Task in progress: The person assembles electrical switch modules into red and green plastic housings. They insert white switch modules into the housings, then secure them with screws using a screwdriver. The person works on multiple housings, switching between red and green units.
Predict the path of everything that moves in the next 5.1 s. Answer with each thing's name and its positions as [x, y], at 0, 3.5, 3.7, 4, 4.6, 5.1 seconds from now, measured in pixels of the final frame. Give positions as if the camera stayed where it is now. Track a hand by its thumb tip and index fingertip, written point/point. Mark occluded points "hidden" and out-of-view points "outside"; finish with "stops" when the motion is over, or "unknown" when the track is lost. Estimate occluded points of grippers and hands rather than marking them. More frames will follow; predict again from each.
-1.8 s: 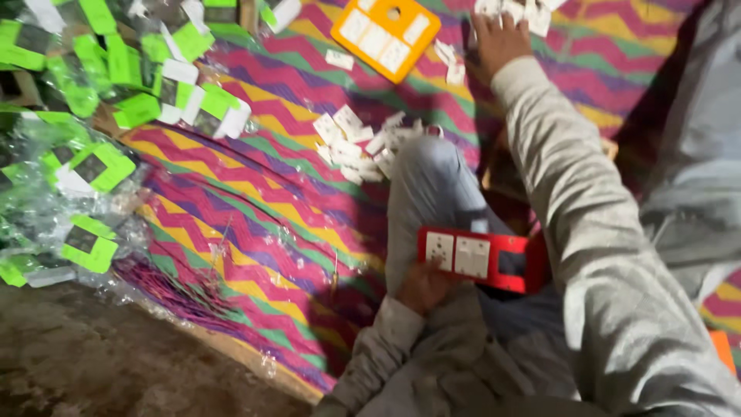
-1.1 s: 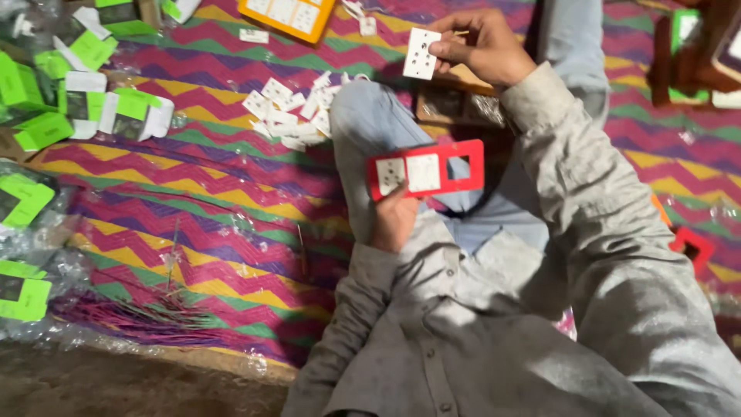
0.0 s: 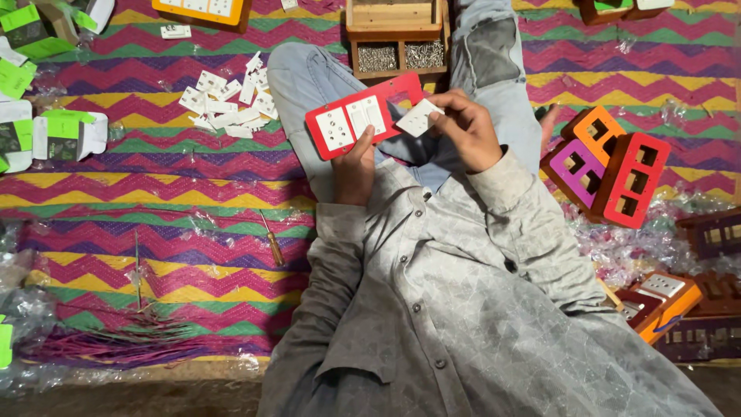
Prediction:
red switchboard faceplate: [366, 116] [372, 126] stops
white socket module: [419, 118] [407, 123] stops
left hand: [372, 141]/[373, 127] [393, 141]/[386, 130] [389, 144]/[387, 128] [379, 155]/[394, 135] [382, 150]/[391, 135] [386, 149]/[394, 134]

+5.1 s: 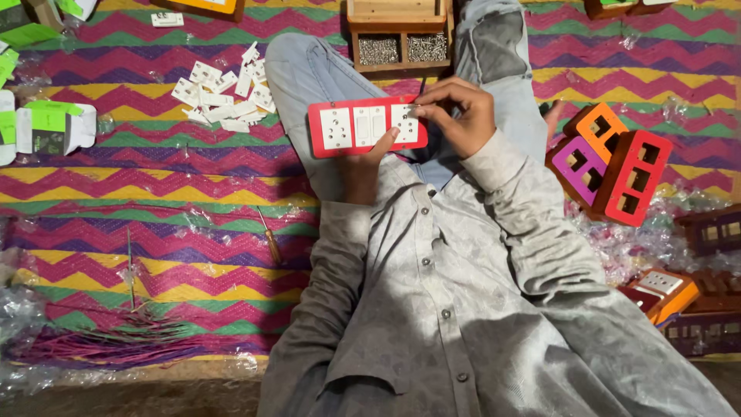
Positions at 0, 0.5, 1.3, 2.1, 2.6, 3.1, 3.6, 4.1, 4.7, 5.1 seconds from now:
red switchboard faceplate: [368, 126] [369, 128] [371, 131] [371, 117] [391, 110] [385, 101] [341, 130] stops
white socket module: [404, 123] [407, 125] [408, 127] [405, 113] [423, 106] [395, 80] [333, 99] stops
left hand: [385, 145]/[394, 130] [389, 143]/[398, 132] [397, 144]/[397, 132] [385, 135]/[385, 124] [417, 154]/[416, 102] [390, 126]/[370, 82] [313, 118]/[342, 91] [313, 114]/[349, 92] stops
right hand: [423, 107]/[423, 99] [415, 116]/[416, 105] [415, 119]/[412, 111] [424, 101]/[430, 105] [441, 82]/[436, 92] [444, 70]/[428, 84] [381, 53]/[386, 53] [386, 34]/[388, 36] [382, 30]/[384, 33] [385, 35]/[388, 39]

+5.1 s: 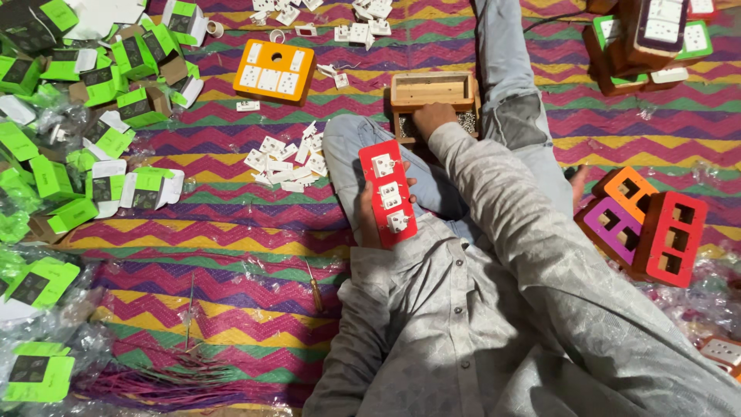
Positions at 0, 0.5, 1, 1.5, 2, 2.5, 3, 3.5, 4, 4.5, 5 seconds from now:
red switchboard faceplate: [388, 192] [388, 192] [388, 192] [388, 192] [417, 178] [424, 183] [426, 185] [427, 187] [426, 189] [420, 187] [418, 186]
white socket module: [383, 166] [382, 165] [383, 165] [383, 165] [413, 150] [422, 155] [426, 158] [427, 159] [426, 162] [418, 159] [417, 158]
left hand: [366, 178]/[395, 160] [366, 179]/[393, 159] [366, 179]/[392, 159] [366, 179]/[391, 158] [395, 166]/[427, 152] [402, 166]/[432, 155] [403, 169]/[436, 164] [403, 169]/[435, 164] [401, 170]/[436, 163] [394, 170]/[433, 166] [392, 171]/[433, 166]
right hand: [422, 117]/[424, 119] [423, 118]/[426, 121] [420, 127]/[429, 122] [406, 126]/[415, 123] [465, 139]/[464, 131] [453, 159]/[450, 150] [448, 162]/[445, 153] [447, 162]/[447, 154] [440, 177]/[444, 164] [440, 176]/[441, 167] [443, 176]/[441, 155]

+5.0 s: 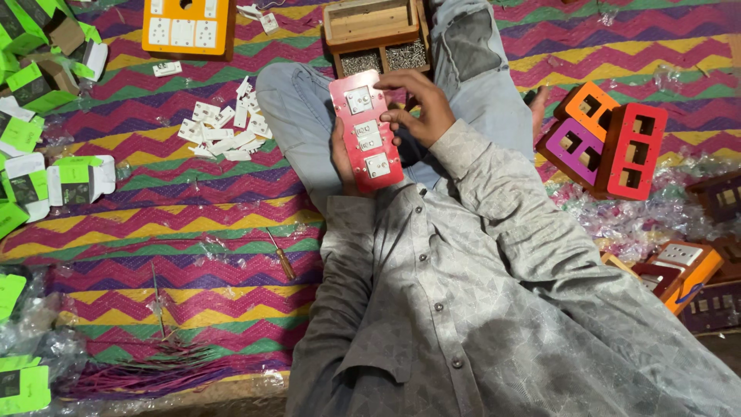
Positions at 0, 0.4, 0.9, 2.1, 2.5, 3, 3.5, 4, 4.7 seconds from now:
red switchboard faceplate: [366, 131] [364, 130] [364, 131] [385, 129] [383, 129] [384, 127] [384, 129] [387, 128] [385, 114]
white socket module: [359, 100] [357, 100] [356, 101] [369, 109] [369, 109] [370, 106] [370, 107] [375, 107] [358, 99]
left hand: [334, 118]/[378, 107] [333, 118]/[376, 104] [331, 121]/[365, 99] [372, 115]/[367, 104] [372, 115]/[368, 105] [373, 112]/[368, 102] [376, 112]/[369, 103] [377, 112]/[371, 103] [380, 119]/[348, 93]
right hand: [388, 116]/[381, 92] [386, 118]/[379, 93] [386, 105]/[386, 85] [401, 52]/[402, 53] [400, 52]/[403, 56] [395, 68]/[404, 63] [387, 104]/[394, 96] [387, 101]/[398, 88] [402, 95]/[397, 96]

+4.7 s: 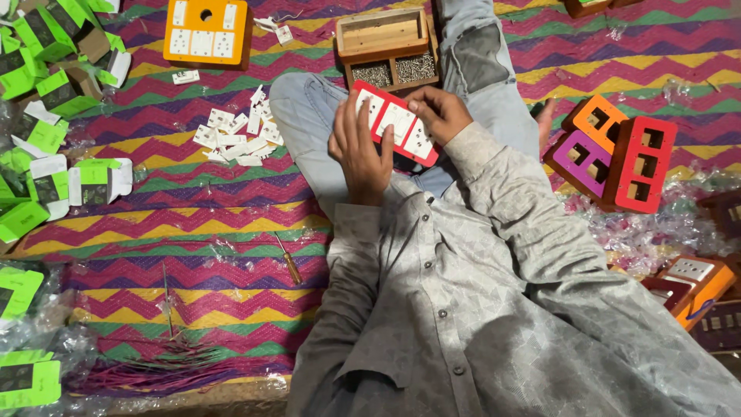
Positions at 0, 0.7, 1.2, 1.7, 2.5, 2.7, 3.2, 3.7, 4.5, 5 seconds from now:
red switchboard faceplate: [395, 124] [414, 147] [350, 124] [341, 132] [339, 126] [338, 126] [338, 135] [339, 137] [339, 129] [339, 129]
white socket module: [368, 109] [382, 147] [346, 156] [359, 164] stops
left hand: [390, 128]/[359, 103] [405, 178]/[378, 127] [334, 168]/[341, 144] [328, 170]/[362, 145] [328, 160]/[353, 133] [328, 160]/[349, 134] [323, 160]/[356, 138] [324, 165]/[360, 142] [352, 164]/[368, 153] [370, 165]/[368, 157]
right hand: [411, 105]/[407, 106] [417, 113]/[412, 125] [387, 63]/[386, 77] [377, 68]/[378, 67] [384, 113]/[386, 108] [385, 140]/[386, 134] [374, 154]/[368, 143] [371, 155]/[364, 146] [375, 156]/[371, 147] [376, 156]/[370, 148]

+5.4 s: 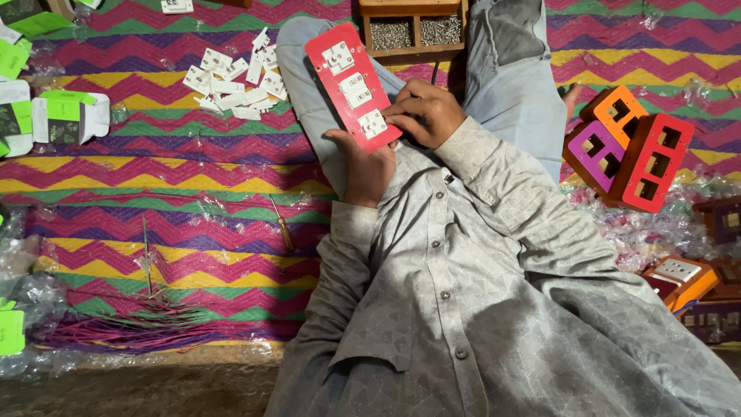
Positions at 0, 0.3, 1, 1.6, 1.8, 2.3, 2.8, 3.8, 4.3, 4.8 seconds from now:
red switchboard faceplate: [353, 88] [348, 89] [345, 91] [345, 93] [345, 93] [345, 94] [361, 75] [394, 20] outside outside
white socket module: [372, 124] [369, 124] [364, 122] [363, 122] [364, 123] [363, 122] [388, 97] hidden hidden hidden
wooden switchboard housing box: [410, 5] [410, 5] [410, 5] [410, 5] [410, 5] [410, 5] [410, 5] [410, 5] [411, 7] outside
left hand: [384, 133]/[371, 119] [378, 132]/[369, 114] [391, 133]/[379, 114] [394, 132]/[373, 110] [395, 129]/[367, 107] [349, 133]/[376, 106] [342, 130]/[382, 111] [340, 124]/[385, 113] [331, 124]/[378, 115] [334, 121]/[377, 114]
right hand: [393, 121]/[386, 112] [391, 133]/[388, 116] [393, 145]/[387, 118] [390, 140]/[389, 118] [391, 140]/[387, 122] [387, 142]/[382, 106] [392, 108]/[391, 79] unknown

